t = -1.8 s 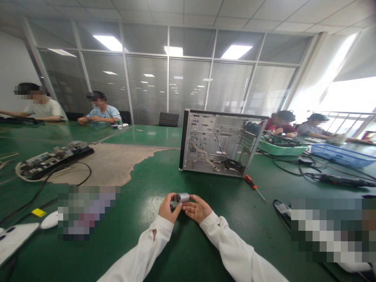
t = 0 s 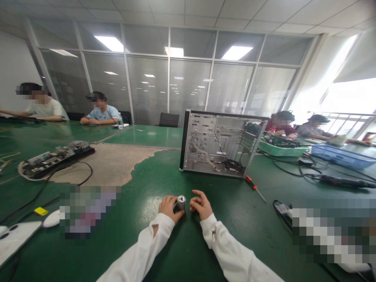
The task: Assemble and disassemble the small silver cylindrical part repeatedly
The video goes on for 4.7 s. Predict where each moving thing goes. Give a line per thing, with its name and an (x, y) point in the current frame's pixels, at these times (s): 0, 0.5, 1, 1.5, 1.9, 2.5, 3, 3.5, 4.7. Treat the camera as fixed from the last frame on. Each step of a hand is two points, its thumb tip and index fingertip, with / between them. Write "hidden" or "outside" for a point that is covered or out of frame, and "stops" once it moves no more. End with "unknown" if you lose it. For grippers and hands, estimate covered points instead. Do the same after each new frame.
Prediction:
small silver cylinder: (181, 203) (181, 202) (181, 201) (181, 202) (181, 201) (182, 201) (181, 201) (182, 201) outside
left hand: (181, 213)/(179, 199) (182, 211)/(181, 200) (182, 210)/(181, 200) (182, 210)/(180, 200) (182, 208)/(178, 200) (180, 211)/(178, 200) (179, 211)/(178, 201) (178, 211)/(179, 201) (191, 225)/(197, 217)
right hand: (191, 202)/(193, 192) (197, 196)/(197, 193) (186, 210)/(182, 200) (188, 209)/(182, 196) (201, 213)/(195, 205) (209, 215)/(203, 209) (211, 209)/(208, 195) (212, 209)/(208, 198) outside

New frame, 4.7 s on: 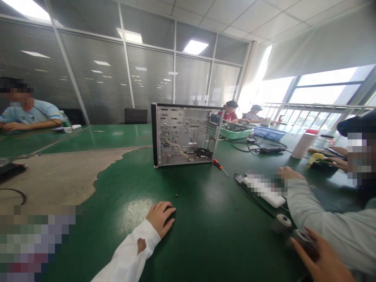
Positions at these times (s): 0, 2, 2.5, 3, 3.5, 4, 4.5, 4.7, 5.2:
small silver cylinder: (304, 243) hidden hidden hidden (278, 219) stops
small silver cylinder: (281, 224) (281, 224) (281, 224) (251, 214) (215, 203) (160, 202) (166, 198) stops
left hand: (172, 220)/(177, 211) (172, 221)/(176, 211) (172, 221)/(176, 211) (172, 221)/(176, 211) (170, 220)/(174, 206) (160, 212)/(160, 195) (166, 203)/(164, 190) (168, 204)/(168, 195) (167, 203)/(166, 194)

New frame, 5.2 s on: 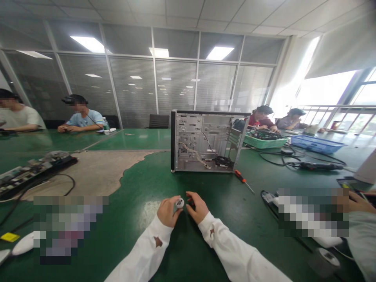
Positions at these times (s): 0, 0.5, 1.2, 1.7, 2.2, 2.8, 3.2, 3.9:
small silver cylinder: (179, 204) (175, 200) (179, 206) (185, 200) (188, 197) (183, 208) (180, 209) (184, 201)
left hand: (180, 208)/(179, 199) (176, 202)/(169, 193) (177, 198)/(174, 201) (177, 201)/(177, 201) (183, 211)/(179, 195) (188, 217)/(183, 202) (180, 203)/(179, 205) (179, 205)/(178, 202)

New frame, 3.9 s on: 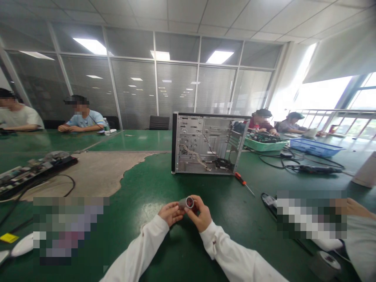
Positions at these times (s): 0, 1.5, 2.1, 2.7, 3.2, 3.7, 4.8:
small silver cylinder: (186, 203) (185, 208) (183, 206) (182, 206) (178, 204) (174, 202) (186, 207)
left hand: (180, 207)/(180, 204) (185, 214)/(187, 203) (184, 214)/(182, 205) (182, 213)/(183, 205) (179, 210)/(177, 202) (171, 211)/(171, 201) (176, 216)/(182, 210)
right hand: (187, 210)/(189, 201) (186, 217)/(184, 209) (191, 209)/(187, 199) (188, 214)/(182, 204) (195, 208)/(190, 200) (207, 202)/(205, 201) (188, 217)/(186, 198)

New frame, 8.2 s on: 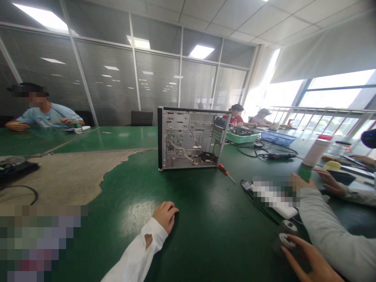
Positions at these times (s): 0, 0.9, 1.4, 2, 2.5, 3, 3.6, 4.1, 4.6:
small silver cylinder: (284, 244) (171, 202) (172, 203) (172, 203) (171, 202) (170, 200) (161, 197) (158, 198) hidden
left hand: (172, 215)/(179, 212) (165, 212)/(167, 197) (158, 209)/(161, 197) (162, 209)/(163, 198) (173, 209)/(170, 194) (172, 207)/(171, 196) (160, 196)/(153, 193) (154, 195)/(154, 197) unknown
right hand: (287, 254)/(288, 238) (179, 209)/(178, 189) (186, 201)/(184, 191) (184, 201)/(182, 193) (183, 201)/(181, 194) stops

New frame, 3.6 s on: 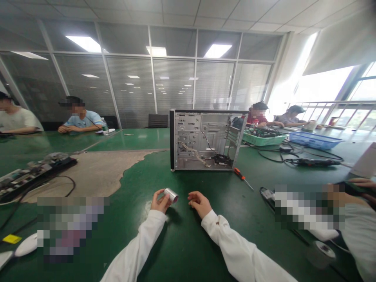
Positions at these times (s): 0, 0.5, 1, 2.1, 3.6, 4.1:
small silver cylinder: (171, 195) (169, 196) hidden (183, 204) (196, 194) (188, 196)
right hand: (192, 203)/(190, 196) (192, 203)/(190, 196) (192, 203)/(190, 196) (185, 212)/(181, 202) (198, 192)/(192, 191) (193, 191)/(193, 192)

